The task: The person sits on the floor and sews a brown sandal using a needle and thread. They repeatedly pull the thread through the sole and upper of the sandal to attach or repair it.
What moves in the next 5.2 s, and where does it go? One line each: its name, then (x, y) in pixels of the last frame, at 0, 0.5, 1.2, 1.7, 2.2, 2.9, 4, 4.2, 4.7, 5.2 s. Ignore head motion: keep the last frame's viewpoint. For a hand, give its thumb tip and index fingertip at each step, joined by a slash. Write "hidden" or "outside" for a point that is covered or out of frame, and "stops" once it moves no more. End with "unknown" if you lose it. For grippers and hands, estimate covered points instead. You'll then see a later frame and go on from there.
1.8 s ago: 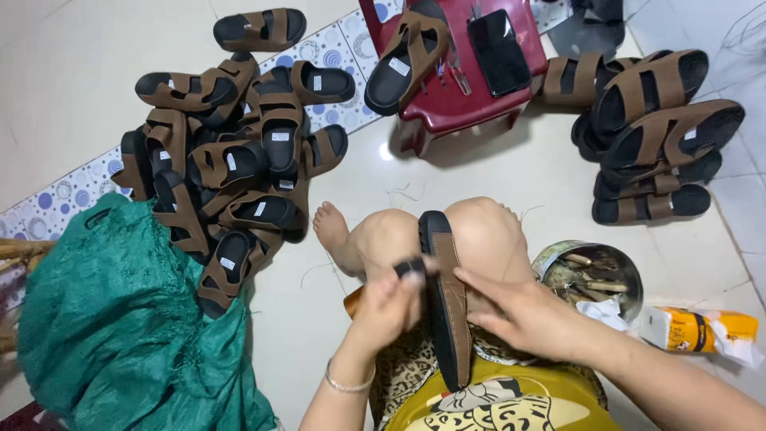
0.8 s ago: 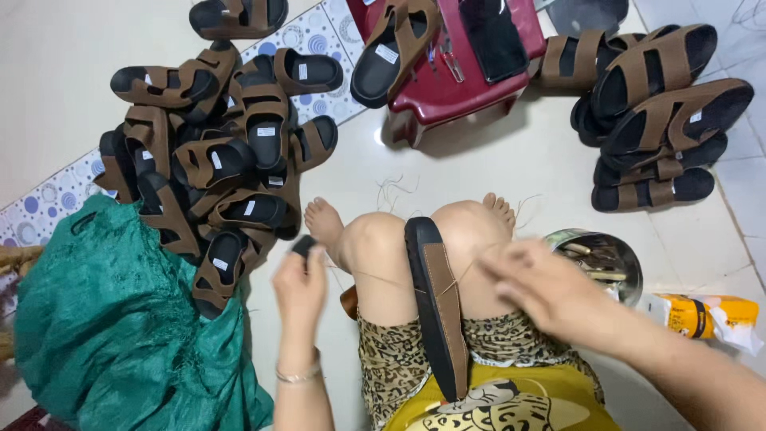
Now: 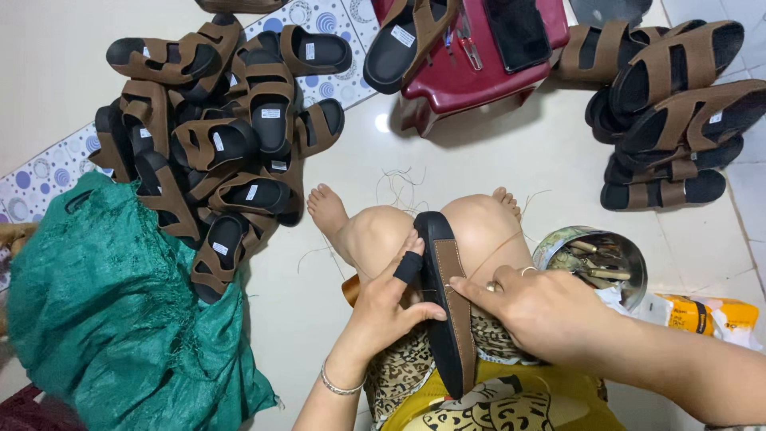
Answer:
brown sandal with black sole: (445, 304) (444, 300) (449, 299) (449, 299) (446, 304) (441, 295) (435, 289) (435, 289) (436, 298) (436, 289)
sewing awl needle: (488, 287) (485, 285) (463, 282) (529, 268) hidden hidden hidden (553, 202) (468, 280) (466, 274)
thin brown thread: (491, 254) (491, 254) (432, 290) (469, 276) (462, 276) (445, 273) (398, 268) (423, 292) (433, 287) (431, 286)
left hand: (445, 316)/(420, 240) (440, 313)/(416, 239) (419, 290)/(421, 288) (452, 304)/(409, 268) (488, 321)/(436, 311) (459, 307)/(432, 307) (319, 177)/(338, 182) (309, 220)/(298, 233) (429, 315)/(398, 231) (436, 302)/(404, 229)
right hand: (508, 313)/(458, 281) (498, 309)/(456, 280) (464, 292)/(457, 261) (522, 285)/(499, 269) (497, 278)/(482, 264) (470, 244)/(468, 245) (470, 233)/(480, 267) (528, 219)/(527, 174) (480, 299)/(445, 281) (484, 296)/(447, 274)

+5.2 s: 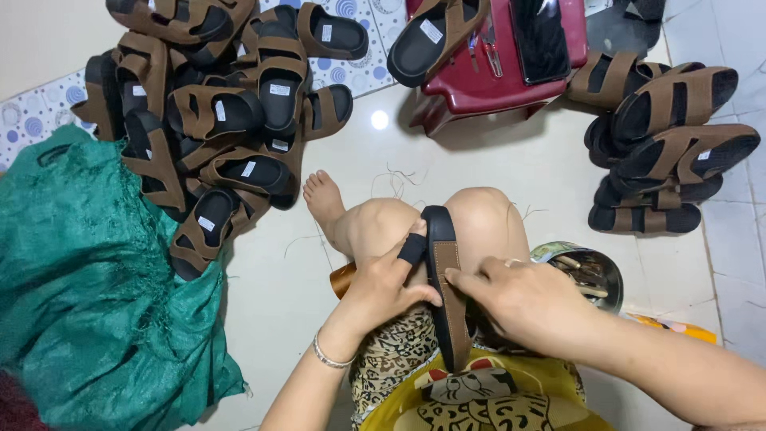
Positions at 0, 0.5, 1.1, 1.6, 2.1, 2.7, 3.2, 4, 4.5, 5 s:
sewing awl needle: (476, 277) (474, 274) (557, 274) (531, 286) hidden hidden hidden (492, 273) (482, 273) (472, 273)
thin brown thread: (443, 284) (442, 283) (477, 274) (466, 275) (468, 275) (437, 258) (411, 248) (486, 242) (463, 261) (442, 279)
left hand: (444, 301)/(421, 225) (423, 296)/(427, 287) (402, 274)/(396, 254) (469, 309)/(470, 326) (421, 274)/(420, 270) (380, 188)/(381, 166) (329, 168)/(341, 175) (452, 301)/(430, 224) (453, 293)/(430, 225) (435, 283)/(432, 264)
right hand: (492, 300)/(456, 274) (476, 284)/(468, 254) (572, 286)/(539, 260) (504, 295)/(519, 312) (524, 236)/(515, 229) (498, 316)/(490, 319) (502, 237)/(493, 249) (498, 296)/(467, 273) (460, 275)/(457, 260) (477, 284)/(465, 252)

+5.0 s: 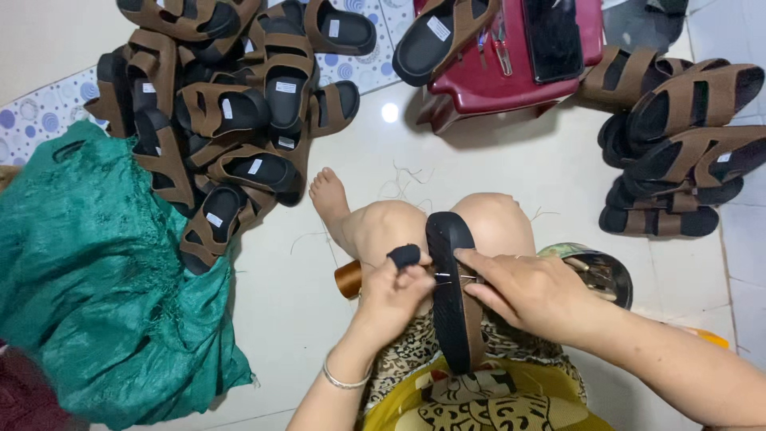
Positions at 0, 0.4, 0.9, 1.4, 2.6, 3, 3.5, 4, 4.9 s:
sewing awl needle: (469, 278) (567, 268) (526, 270) (513, 266) hidden (511, 297) (569, 215) (486, 271) (459, 263)
thin brown thread: (440, 280) (473, 272) (476, 276) (449, 281) (462, 284) (413, 209) (471, 264) (498, 223) (498, 223)
left hand: (433, 284)/(431, 265) (396, 266)/(390, 248) (487, 304)/(483, 329) (460, 286)/(464, 298) (421, 288)/(443, 279) (360, 147)/(390, 159) (296, 210)/(284, 210) (446, 296)/(425, 220) (444, 281)/(421, 242)
right hand: (474, 289)/(463, 255) (561, 275)/(529, 241) (489, 273)/(492, 283) (482, 275)/(475, 279) (505, 275)/(494, 243) (481, 289)/(466, 309) (556, 234)/(555, 190) (492, 295)/(461, 271) (456, 268)/(452, 245)

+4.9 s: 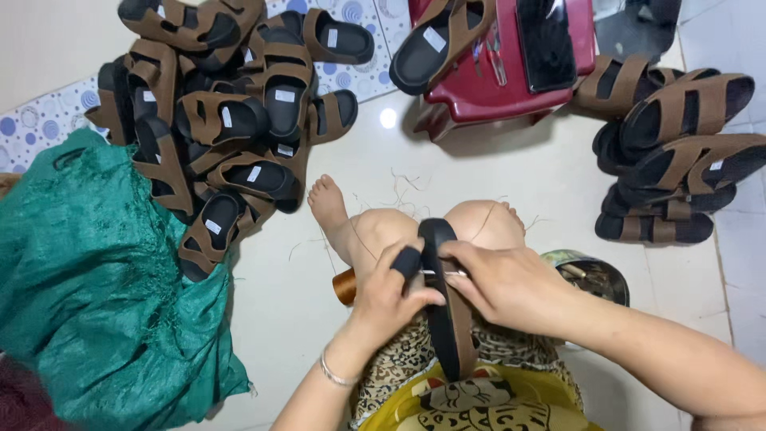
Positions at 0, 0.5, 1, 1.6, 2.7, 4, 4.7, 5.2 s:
sewing awl needle: (455, 273) (469, 274) (487, 283) (510, 294) (624, 207) (482, 278) (487, 274) (481, 273)
thin brown thread: (482, 225) (453, 280) (463, 276) (460, 286) (473, 273) (443, 283) hidden hidden
left hand: (441, 291)/(417, 252) (443, 292)/(438, 279) (383, 267)/(367, 244) (473, 345)/(463, 356) (421, 320)/(436, 325) (416, 279)/(403, 229) (441, 306)/(425, 231) (441, 306)/(424, 232)
right hand: (452, 278)/(448, 255) (482, 287)/(459, 255) (499, 280)/(492, 293) (477, 297)/(474, 297) (590, 209)/(584, 188) (492, 298)/(456, 276) (508, 301)/(455, 272) (492, 293)/(453, 273)

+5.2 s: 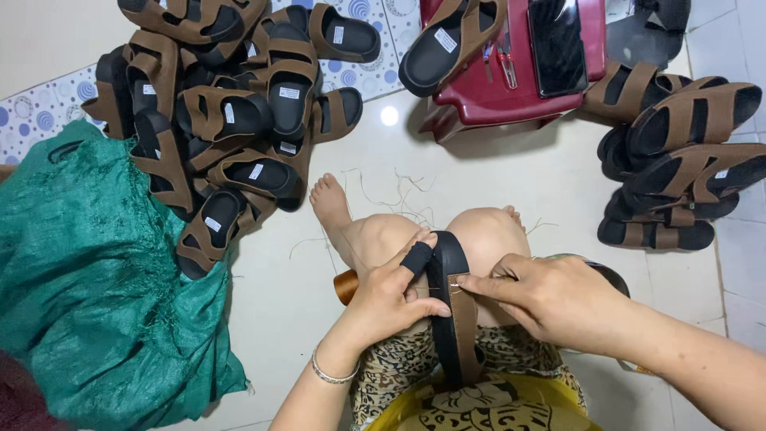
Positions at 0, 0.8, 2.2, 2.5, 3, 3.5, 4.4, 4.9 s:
brown sandal with black sole: (454, 310) (454, 307) (477, 301) (477, 301) (477, 301) (477, 301) (477, 301) (461, 301)
sewing awl needle: (488, 281) hidden (528, 268) (530, 265) hidden hidden (494, 268) (500, 269)
thin brown thread: hidden hidden (464, 284) (473, 257) (455, 275) (438, 260) (375, 239) (375, 239)
left hand: (447, 314)/(432, 238) (451, 305)/(435, 235) (416, 304)/(408, 301) (476, 303)/(477, 317) (414, 278)/(407, 273) (400, 212)/(408, 195) (430, 259)/(418, 217) (455, 300)/(440, 233)
right hand: (499, 301)/(460, 280) (468, 288)/(462, 277) (493, 282)/(496, 297) (493, 259)/(484, 274) (538, 199)/(536, 192) (488, 302)/(485, 308) (502, 291)/(465, 269) (534, 288)/(468, 268)

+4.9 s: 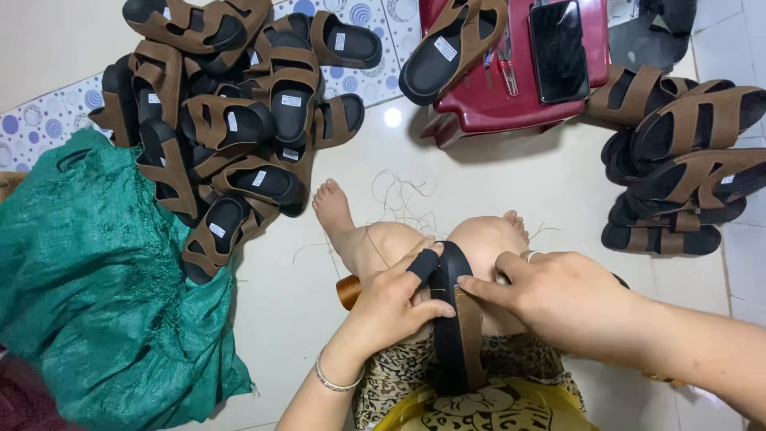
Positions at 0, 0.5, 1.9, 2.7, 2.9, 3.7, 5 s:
brown sandal with black sole: (457, 317) (453, 317) (468, 318) (475, 315) stops
sewing awl needle: (498, 281) hidden (464, 280) (526, 269) (512, 242) hidden (512, 288)
thin brown thread: (378, 249) (378, 249) (456, 286) (458, 279) (442, 276) (433, 278) (413, 259)
left hand: (453, 313)/(438, 245) (464, 304)/(441, 250) (446, 298)/(445, 275) (446, 308)/(437, 317) (467, 304)/(471, 321) (489, 335)/(482, 345) (341, 164)/(351, 163)
right hand: (532, 301)/(466, 281) (518, 294)/(484, 276) (496, 289)/(481, 271) (491, 280)/(487, 287) (491, 257)/(481, 265) (478, 298)/(453, 289) (481, 282)/(484, 287)

